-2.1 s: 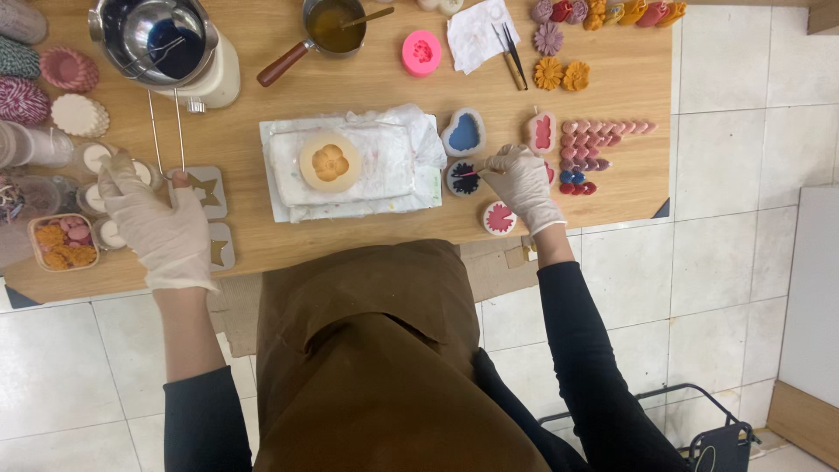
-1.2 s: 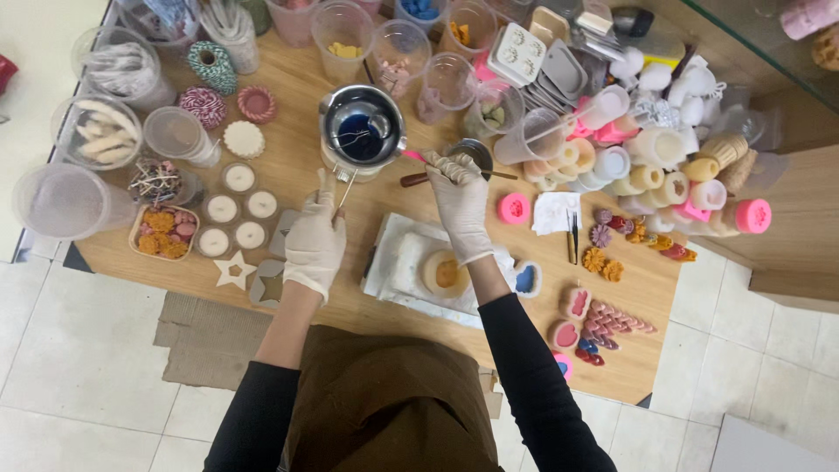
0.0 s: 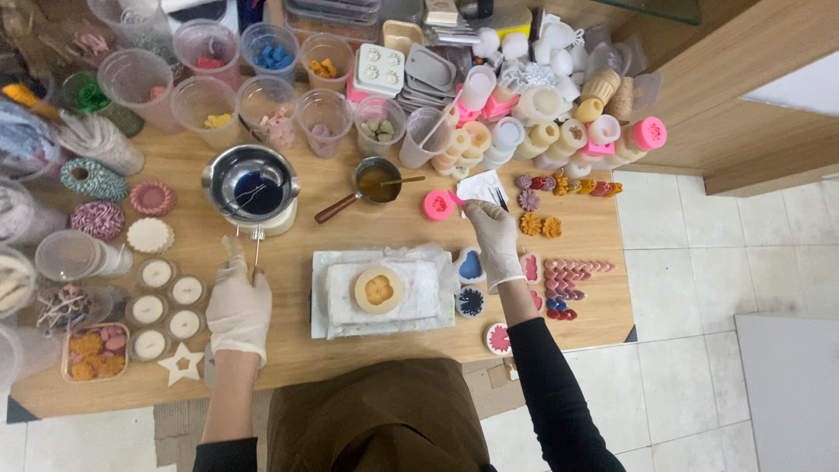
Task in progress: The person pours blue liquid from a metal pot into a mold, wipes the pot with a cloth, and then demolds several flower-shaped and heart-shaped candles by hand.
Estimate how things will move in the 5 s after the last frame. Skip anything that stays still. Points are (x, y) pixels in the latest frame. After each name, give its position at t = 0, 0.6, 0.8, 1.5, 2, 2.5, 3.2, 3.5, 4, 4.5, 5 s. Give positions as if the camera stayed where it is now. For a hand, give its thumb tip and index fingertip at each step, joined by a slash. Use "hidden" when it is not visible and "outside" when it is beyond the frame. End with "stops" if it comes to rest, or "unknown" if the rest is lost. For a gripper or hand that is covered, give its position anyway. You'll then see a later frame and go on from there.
steel melting pot with wire handle: (250, 185) (255, 188) (255, 190) (255, 190) (255, 190) (235, 178) (278, 194) (319, 230) (344, 270) (342, 272) (337, 274)
small metal ladle spoon: (250, 194) (250, 194) (250, 194) (250, 194) (250, 194) (261, 191) (281, 186) (330, 220) (350, 268) (348, 273) (346, 278)
small pink spatula: (458, 201) (475, 200) (470, 208) stops
left hand: (260, 271)/(230, 241) (269, 271)/(242, 253) (279, 268)/(230, 234) outside/(426, 467) (208, 264)/(205, 289) (217, 240)/(266, 244) (229, 255)/(265, 298) (267, 297)/(293, 342) (301, 338)/(318, 373) stops
right hand: (468, 203)/(463, 201) (475, 206)/(481, 202) (505, 204)/(505, 198) (393, 353)/(417, 273) (351, 321)/(369, 269) (235, 197)/(208, 191) (283, 181)/(281, 172) (343, 220)/(332, 205) (363, 251)/(361, 244) (372, 248)/(368, 244) (372, 252)/(368, 245)

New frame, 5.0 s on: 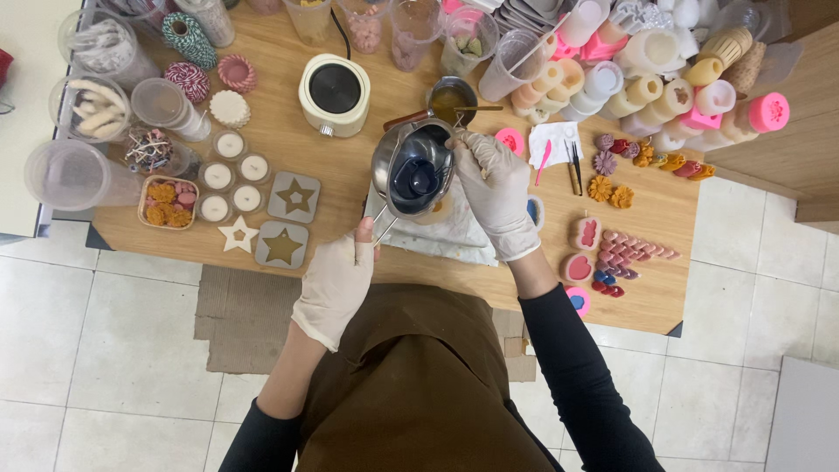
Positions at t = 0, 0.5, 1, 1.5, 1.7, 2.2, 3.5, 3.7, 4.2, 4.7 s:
steel melting pot with wire handle: (416, 167) (398, 163) (394, 159) (391, 158) (391, 156) (395, 156) (412, 151) (410, 153) (403, 152) (395, 149)
small metal ladle spoon: (419, 180) (430, 186) (436, 193) (437, 189) (434, 189) (437, 186) (416, 163) (413, 166) (424, 176) (434, 189)
left hand: (369, 222)/(374, 260) (356, 219)/(363, 256) (350, 219)/(357, 257) (348, 217)/(355, 257) (347, 217)/(354, 255) (349, 215)/(355, 254) (357, 205)/(360, 248) (357, 206)/(360, 248) (352, 205)/(355, 246) (345, 201)/(351, 242)
right hand: (458, 147)/(456, 138) (468, 156)/(462, 153) (463, 173)/(460, 168) (452, 181)/(455, 175) (447, 199)/(438, 189) (476, 172)/(470, 166) (452, 129)/(448, 125) (454, 130)/(451, 124) (466, 145)/(462, 142) (458, 179)/(460, 176)

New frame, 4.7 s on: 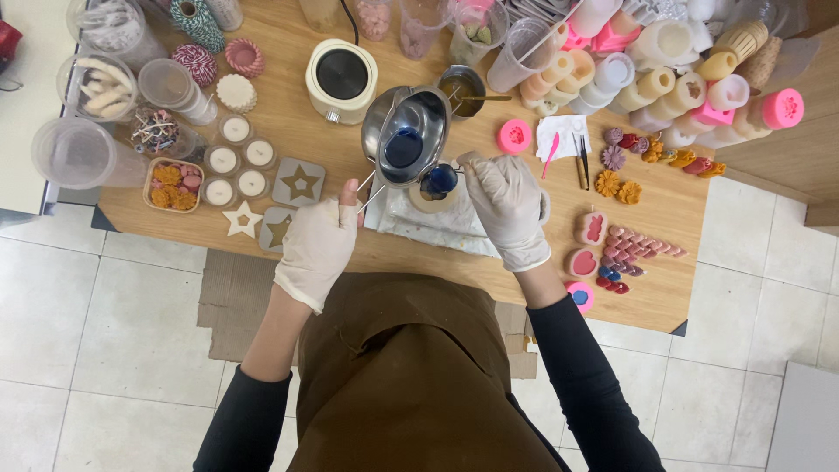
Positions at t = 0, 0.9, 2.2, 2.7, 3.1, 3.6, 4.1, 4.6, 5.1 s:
steel melting pot with wire handle: (405, 135) (411, 135) (424, 145) (414, 137) (410, 136) (410, 138) (414, 140) (416, 143) (420, 145)
small metal ladle spoon: (443, 177) (442, 156) (429, 165) (443, 178) (442, 176) (438, 183) (431, 139) (416, 152) (415, 158)
left hand: (355, 186)/(358, 227) (356, 189)/(357, 228) (368, 199)/(365, 236) (359, 186)/(354, 228) (356, 186)/(353, 227) (354, 189)/(352, 229) (359, 190)/(354, 228) (368, 198)/(358, 229) (367, 193)/(360, 229)
right hand: (468, 166)/(470, 161) (478, 153)/(476, 144) (477, 133)/(477, 132) (481, 156)/(480, 155) (460, 183)/(457, 169) (452, 214)/(435, 203) (463, 142)/(459, 128) (451, 130)/(453, 122) (461, 126)/(459, 121)

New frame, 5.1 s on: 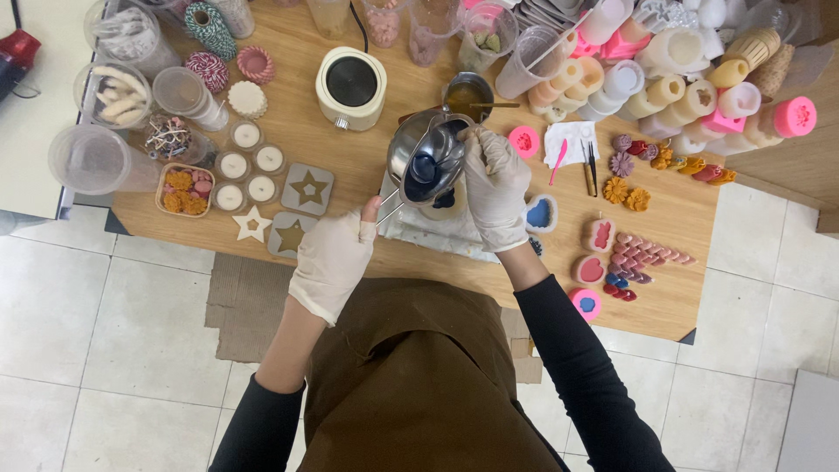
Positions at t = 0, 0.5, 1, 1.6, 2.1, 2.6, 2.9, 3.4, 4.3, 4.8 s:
steel melting pot with wire handle: (430, 156) (424, 151) (412, 144) (412, 144) (429, 153) (441, 152) (447, 155) (446, 157) (411, 118) (415, 120)
small metal ladle spoon: (425, 169) (441, 179) (452, 185) (447, 194) (436, 155) (434, 167) (442, 168) (438, 175) (451, 186) (449, 191)
left hand: (378, 204)/(370, 239) (373, 201)/(363, 234) (360, 195)/(354, 232) (360, 195)/(354, 235) (375, 202)/(368, 240) (384, 205)/(377, 240) (394, 206)/(380, 233) (395, 205)/(383, 229) (357, 172)/(361, 206) (360, 174)/(359, 213)
right hand: (472, 138)/(469, 133) (490, 153)/(488, 150) (482, 177)/(483, 175) (468, 225)/(453, 209) (475, 152)/(476, 141) (461, 176)/(448, 161) (469, 162)/(464, 148) (478, 153)/(476, 148) (472, 203)/(467, 192) (459, 235)/(443, 227)

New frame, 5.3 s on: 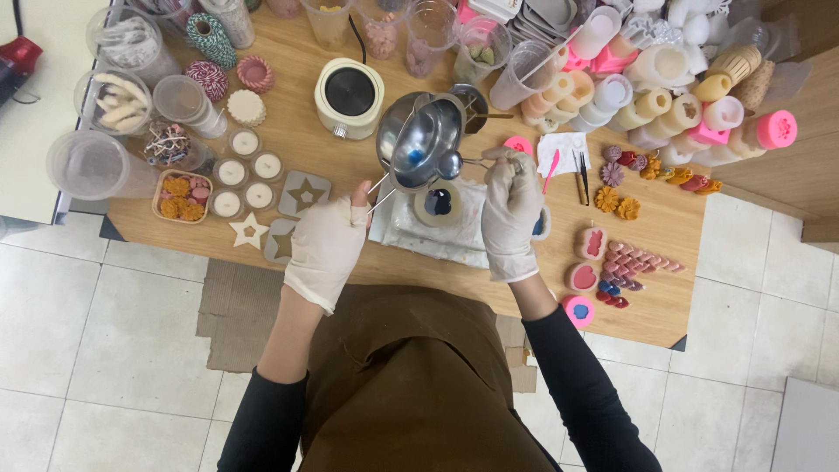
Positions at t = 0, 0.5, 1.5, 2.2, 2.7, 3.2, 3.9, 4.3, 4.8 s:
steel melting pot with wire handle: (419, 138) (431, 151) (400, 136) (409, 142) (434, 157) (435, 166) (407, 148) (411, 150) (420, 158)
small metal ladle spoon: (450, 164) (430, 166) (442, 195) (446, 198) (434, 182) (433, 180) (447, 199) (447, 199) (449, 175)
left hand: (366, 187)/(361, 226) (384, 206)/(376, 226) (356, 189)/(351, 221) (361, 194)/(355, 228) (382, 213)/(369, 232) (386, 217)/(372, 238) (357, 201)/(359, 238) (362, 202)/(361, 242) (371, 210)/(369, 243)
right hand: (499, 163)/(491, 158) (451, 167)/(452, 156) (458, 225)/(448, 211) (464, 231)/(453, 222) (454, 173)/(447, 156) (474, 162)/(461, 169) (460, 243)/(448, 233) (460, 239)/(447, 226) (474, 204)/(468, 191)

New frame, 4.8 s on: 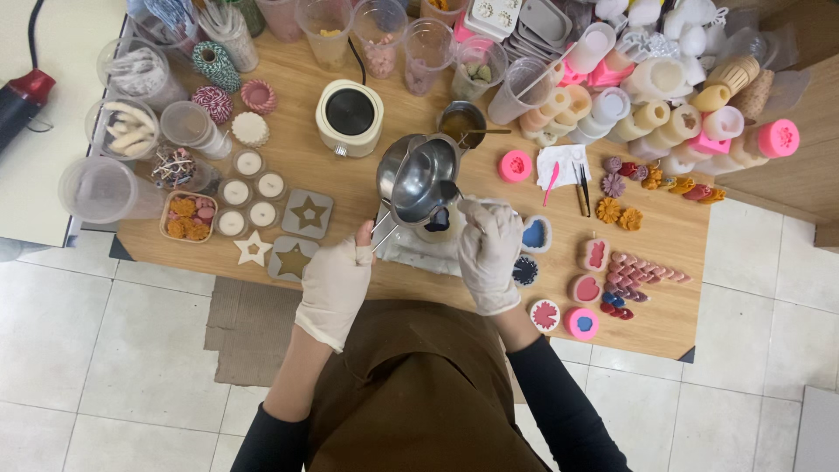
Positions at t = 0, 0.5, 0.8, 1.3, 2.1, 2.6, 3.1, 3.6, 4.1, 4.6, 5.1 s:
steel melting pot with wire handle: (418, 176) (435, 186) (418, 175) (387, 161) (410, 174) (408, 173) (410, 177) (410, 174) (412, 170) (415, 171) (397, 171)
small metal ladle spoon: (447, 191) (430, 218) (447, 198) (443, 217) (449, 212) (449, 211) (459, 197) (449, 211) (452, 210) (450, 211) (439, 178)
left hand: (371, 229)/(371, 261) (392, 242)/(384, 254) (370, 230)/(374, 253) (327, 214)/(347, 263) (365, 230)/(367, 267) (359, 221)/(365, 270) (361, 227)/(364, 273) (359, 217)/(363, 269) (361, 215)/(367, 261) (365, 216)/(367, 262) (340, 226)/(353, 252)
right hand: (473, 219)/(467, 207) (456, 196)/(450, 199) (504, 206)/(494, 203) (462, 259)/(449, 244) (464, 257)/(461, 242) (459, 258)/(458, 236) (479, 236)/(476, 224) (466, 251)/(466, 234) (465, 252)/(462, 234) (460, 258)/(458, 240) (488, 181)/(478, 173)

